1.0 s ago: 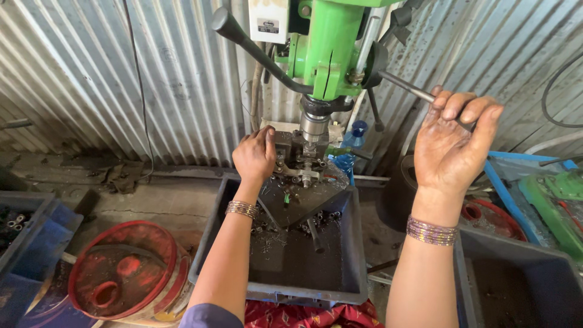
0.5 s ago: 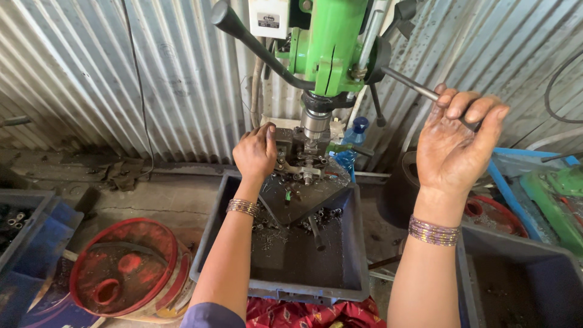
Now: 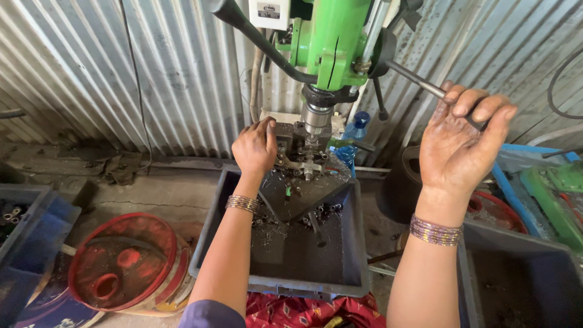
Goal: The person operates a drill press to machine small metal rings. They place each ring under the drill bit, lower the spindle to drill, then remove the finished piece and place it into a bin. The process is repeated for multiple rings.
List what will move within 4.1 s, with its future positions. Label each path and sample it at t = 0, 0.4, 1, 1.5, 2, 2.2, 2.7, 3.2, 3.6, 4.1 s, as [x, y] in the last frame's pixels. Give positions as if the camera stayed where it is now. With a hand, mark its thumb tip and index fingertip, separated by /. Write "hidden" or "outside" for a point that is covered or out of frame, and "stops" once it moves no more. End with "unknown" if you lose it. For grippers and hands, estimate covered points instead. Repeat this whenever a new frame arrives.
drill press feed handle: [425, 85] [426, 87] [423, 91] [424, 82] [436, 36] [435, 35] [434, 33] [431, 32] [434, 32] [436, 34]
metal toggle clamp lever: [288, 163] [288, 164] [288, 164] [289, 162] [261, 173] stops
left hand: [271, 122]/[271, 119] [271, 122]/[270, 119] [271, 122]/[269, 119] [273, 123]/[257, 131] [302, 164]/[306, 155] [291, 149]/[307, 144] [416, 233]/[397, 202] [319, 190]/[318, 167] [310, 196]/[312, 185] [307, 162]/[303, 152]
right hand: [517, 112]/[477, 125] [517, 117]/[478, 127] [509, 126]/[468, 140] [516, 89]/[478, 123] outside/[519, 30] outside/[509, 30] [557, 1]/[507, 37] [556, 2]/[502, 35] outside/[500, 38] outside/[505, 34]

